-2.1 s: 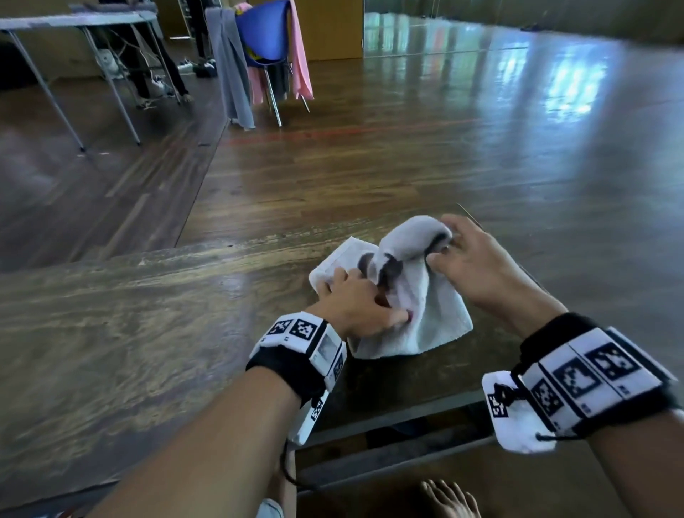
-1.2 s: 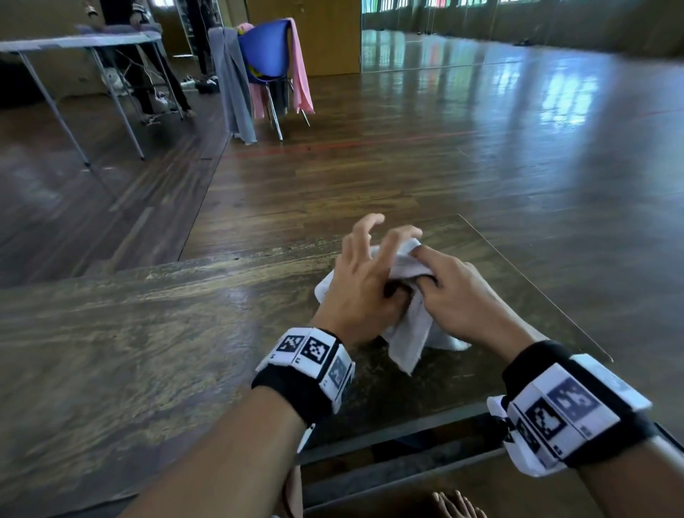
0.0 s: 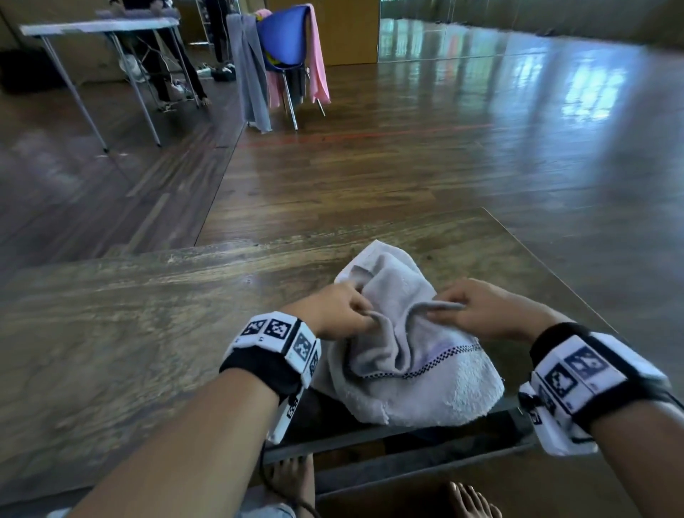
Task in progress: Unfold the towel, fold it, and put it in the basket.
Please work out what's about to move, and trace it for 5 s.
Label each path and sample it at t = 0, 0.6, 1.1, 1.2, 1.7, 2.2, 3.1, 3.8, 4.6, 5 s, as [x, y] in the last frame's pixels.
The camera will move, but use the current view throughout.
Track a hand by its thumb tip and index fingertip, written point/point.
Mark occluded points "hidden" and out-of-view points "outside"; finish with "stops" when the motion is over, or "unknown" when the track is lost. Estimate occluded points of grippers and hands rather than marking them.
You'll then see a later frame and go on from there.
light grey towel with checkered stripe: [408, 342] [328, 171] [321, 206] [319, 204] [350, 249] [385, 315] [378, 321] [376, 345] [372, 327] [392, 332]
left hand: [375, 322]/[357, 332] [266, 191]/[274, 186] [244, 191]/[255, 190] [239, 182]/[253, 181] [263, 269]/[257, 292] [309, 328]/[292, 339] [289, 286]/[268, 315] [290, 296]/[280, 320] [278, 267]/[273, 265] [398, 277]/[389, 263]
right hand: [419, 319]/[445, 334] [382, 181]/[368, 167] [401, 197]/[388, 187] [396, 200]/[385, 189] [444, 257]/[438, 260] [492, 340]/[500, 357] [454, 288]/[475, 311] [449, 295]/[451, 312] [437, 280]/[430, 254] [420, 279]/[412, 268]

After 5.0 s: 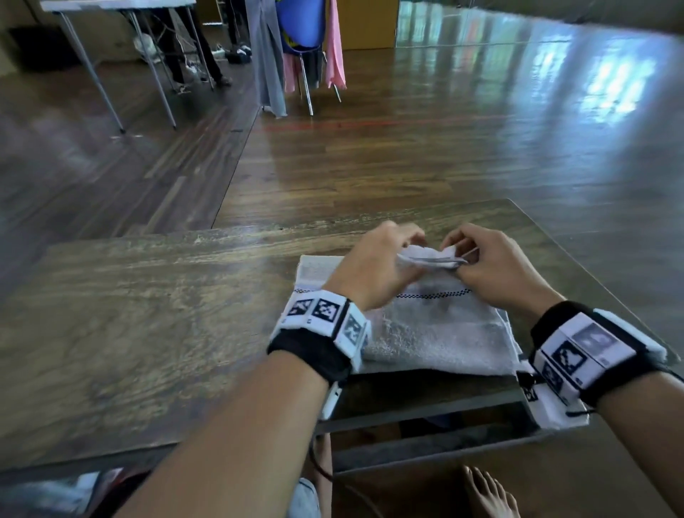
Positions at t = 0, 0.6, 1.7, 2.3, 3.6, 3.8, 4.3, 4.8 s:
light grey towel with checkered stripe: [422, 317] [422, 319] [430, 313] [429, 310] [431, 308] [433, 226] [424, 258] [445, 318]
left hand: [434, 263]/[424, 249] [445, 249]/[439, 248] [440, 237]/[432, 247] [418, 266]/[399, 275] [346, 237]/[344, 238] [339, 168]/[333, 159] [351, 286]/[335, 281] [353, 332]/[337, 330]
right hand: [451, 267]/[444, 255] [454, 242]/[449, 234] [446, 237]/[446, 240] [466, 234]/[458, 231] [527, 240]/[526, 243] [570, 155]/[570, 154] [528, 284]/[524, 285] [548, 317]/[547, 330]

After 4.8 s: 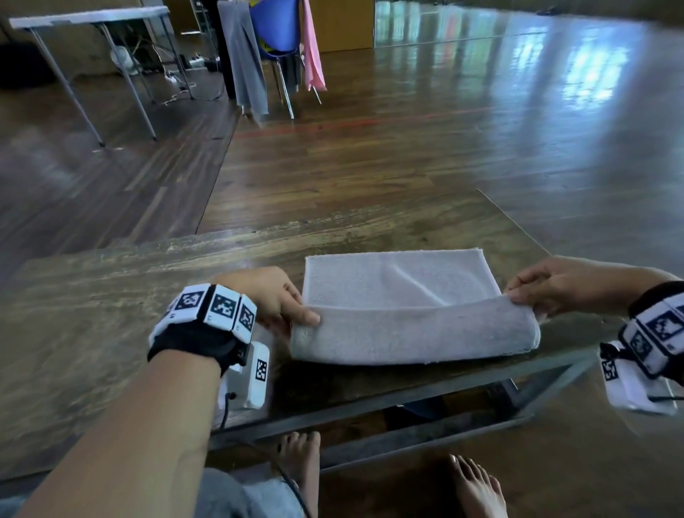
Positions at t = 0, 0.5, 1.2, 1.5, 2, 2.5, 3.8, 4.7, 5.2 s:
light grey towel with checkered stripe: [408, 308] [402, 286] [389, 192] [384, 264] [385, 264] [389, 266] [388, 296] stops
left hand: [318, 327]/[304, 326] [316, 254]/[314, 261] [292, 196]/[285, 187] [297, 291]/[294, 287] [301, 282]/[281, 288] [317, 273]/[311, 262] [382, 322]/[348, 266] [328, 297]/[303, 294] [326, 286]/[296, 279]
right hand: [508, 300]/[508, 312] [473, 245]/[474, 250] [491, 188]/[492, 176] [491, 281]/[490, 277] [471, 273]/[485, 287] [464, 275]/[462, 264] [413, 322]/[429, 263] [380, 321]/[391, 277] [383, 321]/[391, 276]

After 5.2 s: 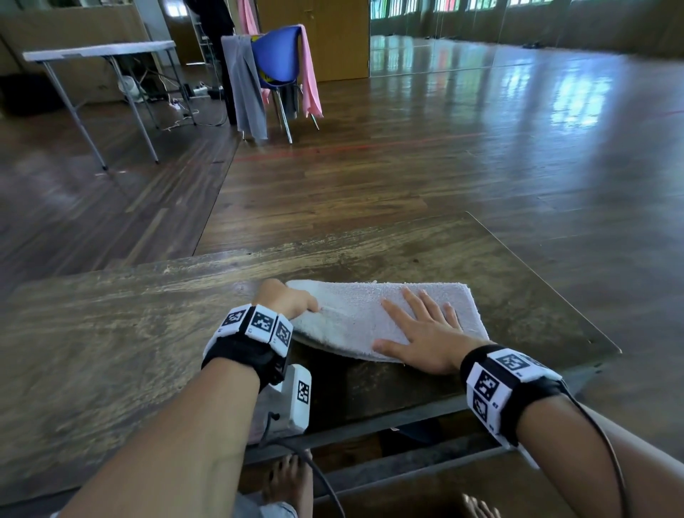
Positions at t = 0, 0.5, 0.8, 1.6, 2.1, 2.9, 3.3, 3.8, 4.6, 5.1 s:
light grey towel with checkered stripe: [383, 319] [405, 321] [410, 315] [408, 318] [412, 320] [406, 326] [402, 326] [401, 324] [283, 260] outside
left hand: [318, 307]/[290, 301] [412, 307]/[415, 277] [441, 327]/[425, 291] [426, 334]/[443, 310] [412, 310]/[425, 285] [403, 312]/[400, 285] [385, 307]/[381, 280] [381, 300]/[354, 288] [241, 237]/[224, 229] outside
right hand: [373, 342]/[383, 297] [412, 280]/[406, 290] [422, 282]/[421, 285] [460, 308]/[451, 318] [450, 295]/[454, 287] [401, 311]/[417, 283] [410, 309]/[435, 282] [410, 306]/[432, 279] [306, 245]/[347, 218] outside

